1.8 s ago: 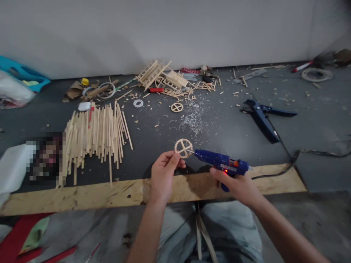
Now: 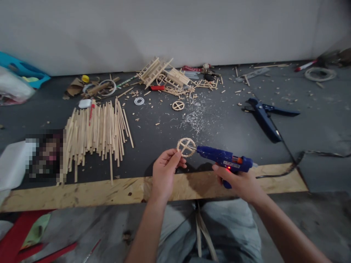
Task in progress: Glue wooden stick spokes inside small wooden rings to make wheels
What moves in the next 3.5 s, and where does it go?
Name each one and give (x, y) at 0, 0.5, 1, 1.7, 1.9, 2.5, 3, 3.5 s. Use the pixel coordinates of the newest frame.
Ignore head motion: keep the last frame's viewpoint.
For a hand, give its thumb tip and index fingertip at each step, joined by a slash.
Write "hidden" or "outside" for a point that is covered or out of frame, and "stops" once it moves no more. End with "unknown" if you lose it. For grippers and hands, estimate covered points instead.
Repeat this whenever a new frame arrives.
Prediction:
small wooden spoked wheel: (186, 148) (184, 147) (182, 148) (184, 149) (186, 150) (193, 153) (195, 150) (197, 150)
blue hot glue gun: (224, 160) (253, 141) (314, 57) (224, 117) stops
left hand: (180, 154)/(180, 154) (179, 153)/(178, 153) (178, 153)/(177, 153) (179, 155)/(177, 155) (181, 156)/(180, 155) (185, 158)/(185, 155) (183, 154)/(183, 152) (145, 141)/(145, 136)
right hand: (213, 166)/(221, 179) (238, 146)/(235, 150) (301, 66)/(284, 84) (242, 118)/(240, 120) (221, 141)/(218, 141) (201, 156)/(199, 155) (203, 153)/(202, 155) (205, 152)/(204, 154)

